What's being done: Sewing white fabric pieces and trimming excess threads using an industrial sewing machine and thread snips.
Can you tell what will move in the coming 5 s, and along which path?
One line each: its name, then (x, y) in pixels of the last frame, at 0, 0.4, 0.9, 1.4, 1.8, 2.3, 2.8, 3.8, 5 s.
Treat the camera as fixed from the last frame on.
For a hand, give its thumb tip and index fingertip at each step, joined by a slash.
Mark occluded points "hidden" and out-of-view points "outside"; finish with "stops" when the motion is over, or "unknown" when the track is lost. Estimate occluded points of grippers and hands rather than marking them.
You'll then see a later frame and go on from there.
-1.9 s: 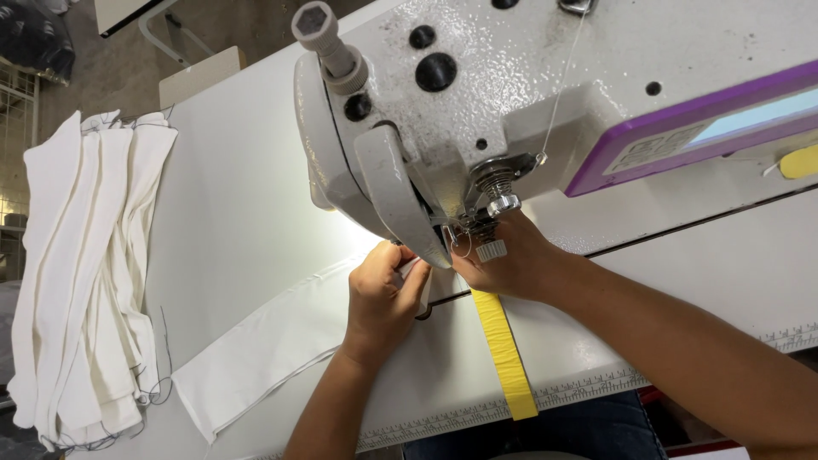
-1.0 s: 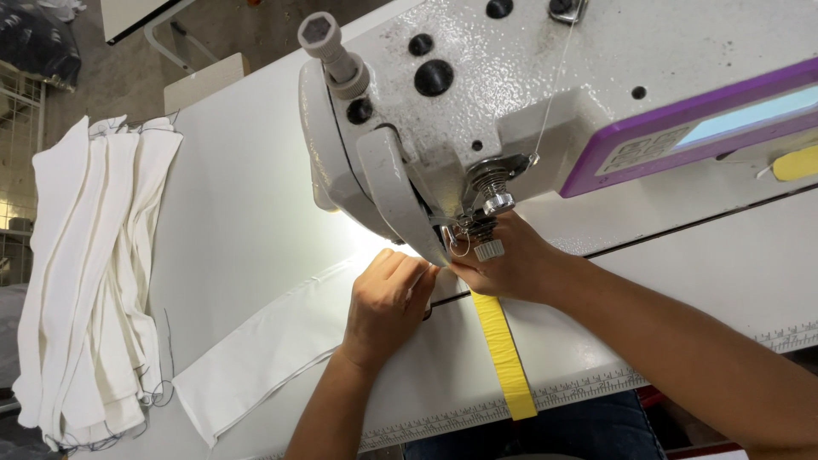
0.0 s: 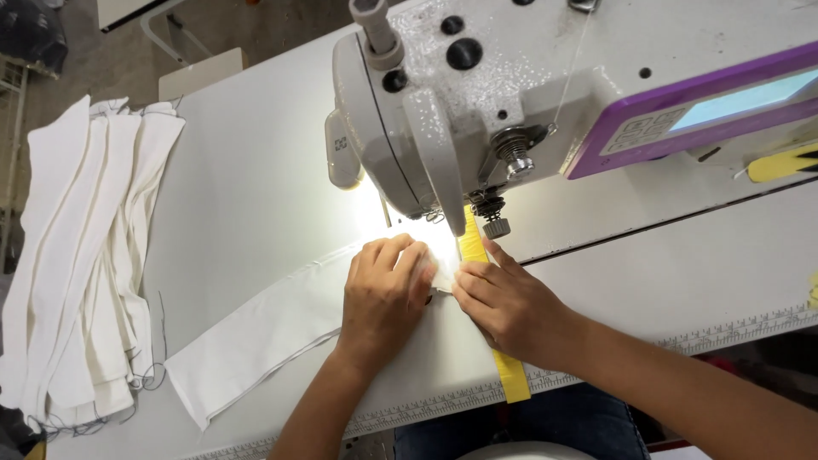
long white fabric piece: (311, 308) (307, 308) (303, 307) (312, 305) (324, 316) (323, 325) (313, 318) (305, 317) (314, 315)
left hand: (428, 264)/(422, 258) (415, 260)/(405, 281) (442, 278)/(456, 249) (435, 244)/(404, 240) (431, 241)/(424, 258) (424, 251)/(422, 241) (450, 278)/(454, 263) (438, 251)/(420, 237) (423, 240)/(415, 259)
right hand: (471, 295)/(455, 294) (471, 305)/(452, 295) (470, 305)/(461, 298) (470, 307)/(460, 299) (468, 307)/(465, 302) (469, 312)/(459, 303) (481, 282)/(467, 286) (464, 241)/(490, 254) (456, 232)/(468, 235)

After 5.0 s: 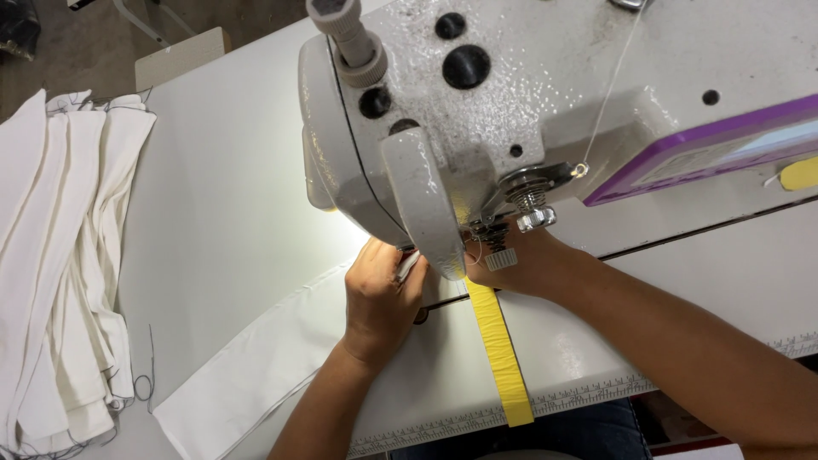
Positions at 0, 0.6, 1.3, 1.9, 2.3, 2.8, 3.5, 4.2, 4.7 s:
left hand: (417, 249)/(408, 271) (416, 257)/(417, 275) (415, 256)/(409, 276) (417, 262)/(402, 279) (416, 265)/(409, 281) (414, 274)/(413, 287) (443, 294)/(445, 286) (439, 259)/(442, 250) (431, 246)/(411, 243)
right hand: (452, 237)/(466, 240) (456, 229)/(463, 242) (494, 217)/(479, 227) (468, 225)/(466, 231) (467, 215)/(475, 225) (456, 239)/(465, 245) (471, 311)/(459, 307) (475, 319)/(463, 302) (475, 326)/(464, 310)

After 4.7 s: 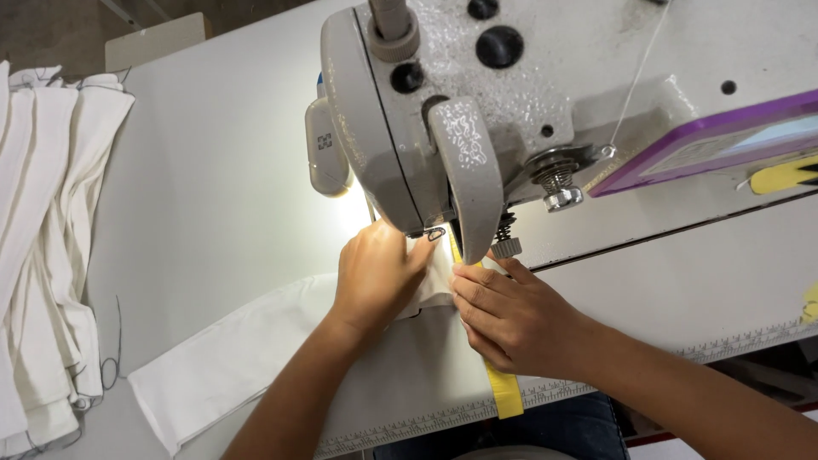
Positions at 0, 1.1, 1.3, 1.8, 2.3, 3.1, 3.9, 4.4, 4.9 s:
long white fabric piece: (288, 326) (285, 312) (280, 309) (278, 314) (285, 316) (283, 117) (266, 114) stops
left hand: (422, 240)/(401, 237) (428, 247)/(407, 274) (423, 243)/(417, 260) (415, 252)/(421, 252) (416, 257)/(423, 250) (390, 237)/(406, 228) (389, 246)/(403, 239) (390, 250)/(403, 253) (387, 238)/(391, 238)
right hand: (466, 320)/(455, 304) (468, 317)/(452, 298) (463, 314)/(451, 297) (459, 315)/(450, 302) (463, 312)/(453, 304) (482, 239)/(496, 233) (529, 287)/(546, 283) (504, 274)/(527, 270) (482, 262)/(508, 258)

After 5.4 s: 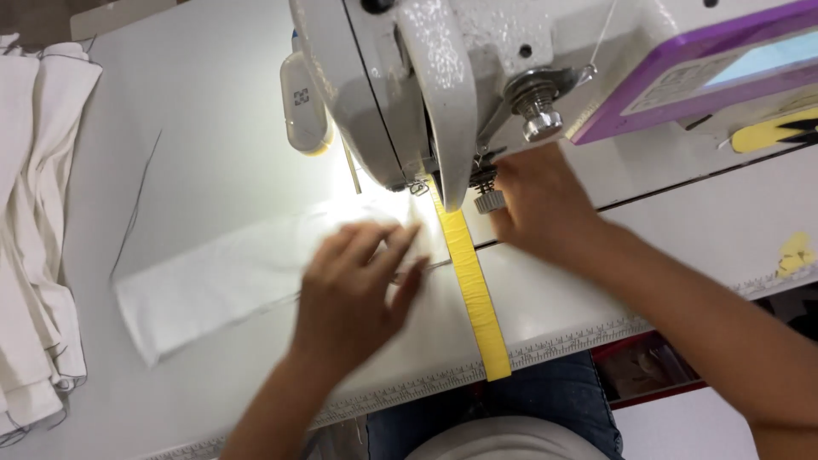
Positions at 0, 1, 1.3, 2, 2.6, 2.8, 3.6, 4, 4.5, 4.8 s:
long white fabric piece: (281, 266) (275, 303) (276, 306) (280, 305) (282, 302) (289, 297) (277, 298) (276, 282) (283, 274) (280, 270)
left hand: (428, 266)/(422, 239) (432, 248)/(423, 243) (419, 245)/(425, 245) (429, 250)/(424, 254) (419, 217)/(388, 225) (411, 212)/(396, 235) (425, 237)/(432, 215) (417, 229)/(411, 243) (417, 234)/(415, 240) (418, 231)/(428, 218)
right hand: (502, 210)/(513, 213) (437, 233)/(430, 236) (435, 232)/(432, 236) (447, 256)/(440, 253) (452, 274)/(444, 264) (454, 274)/(442, 262) (456, 269)/(444, 261) (473, 257)/(469, 261) (456, 260)/(469, 270) (454, 242)/(441, 222)

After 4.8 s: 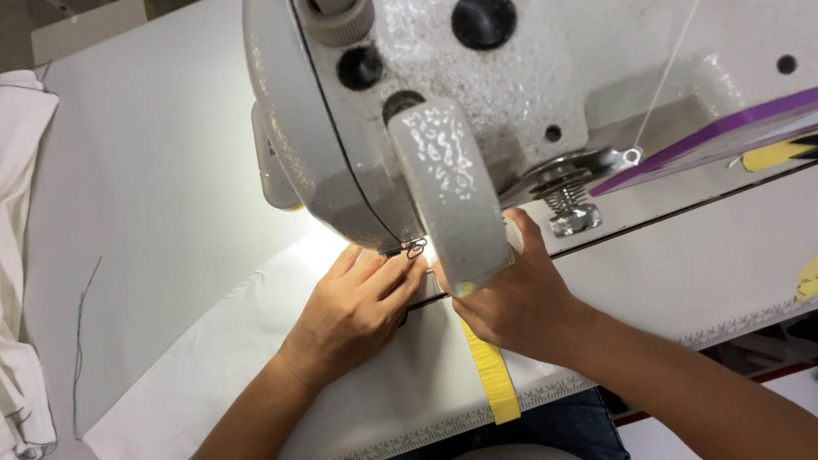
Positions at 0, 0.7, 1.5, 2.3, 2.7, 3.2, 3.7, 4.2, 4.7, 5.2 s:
long white fabric piece: (256, 330) (251, 313) (199, 424) outside (443, 359) (416, 379) (422, 360) (319, 370) (308, 349) (298, 342)
yellow and black thread snips: (786, 153) (786, 153) (786, 153) (786, 153) (786, 153) (786, 153) (636, 306) outside (393, 429) (398, 429)
left hand: (409, 276)/(420, 260) (379, 247)/(377, 271) (371, 329)/(377, 308) (381, 398)/(381, 398) (372, 396)/(351, 364) (336, 368)/(315, 341) (337, 407)/(280, 361) (241, 327)/(225, 285) (304, 266)/(245, 239) (291, 254)/(238, 232)
right hand: (448, 280)/(433, 261) (441, 267)/(445, 237) (486, 335)/(473, 311) (426, 420)/(431, 428) (594, 291)/(598, 312) outside/(809, 147) unknown

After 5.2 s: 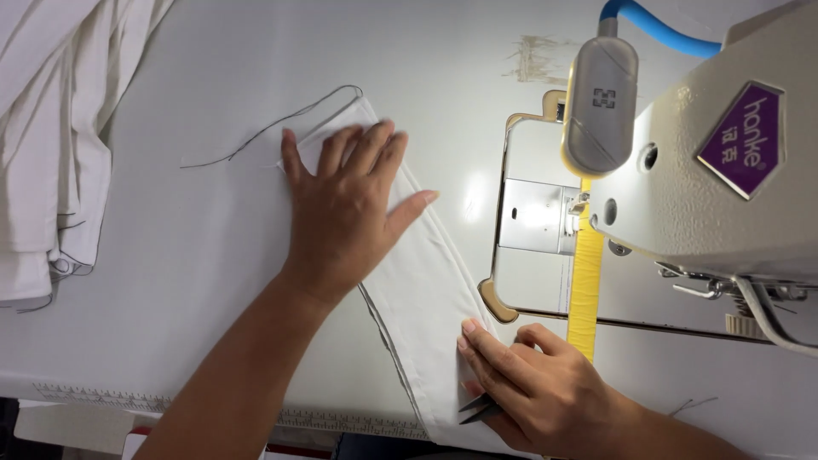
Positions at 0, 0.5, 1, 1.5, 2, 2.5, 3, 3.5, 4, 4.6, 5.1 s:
long white fabric piece: (406, 275) (437, 308) (408, 266) (424, 266) (413, 272) (419, 266) (425, 251) (458, 270) (504, 268) (486, 274) (489, 272)
yellow and black thread snips: (484, 408) (558, 447) (463, 406) (459, 441) (460, 444) (461, 447) (477, 444) (517, 337) (565, 291) (557, 291) (558, 290)
left hand: (428, 184)/(394, 134) (433, 227)/(405, 174) (437, 175)/(433, 115) (434, 221)/(437, 170) (441, 267)/(443, 209) (449, 213)/(445, 154) (424, 173)/(421, 121) (455, 248)/(449, 254) (505, 295)/(501, 296) (498, 292)/(489, 302) (487, 290)/(488, 303)
right hand: (482, 395)/(462, 345) (538, 430)/(526, 373) (453, 383)/(445, 342) (451, 407)/(427, 372) (447, 409)/(431, 380) (454, 416)/(432, 381) (463, 419)/(441, 385) (509, 317)/(502, 278) (517, 286)/(515, 302) (502, 288)/(503, 297) (504, 286)/(500, 297)

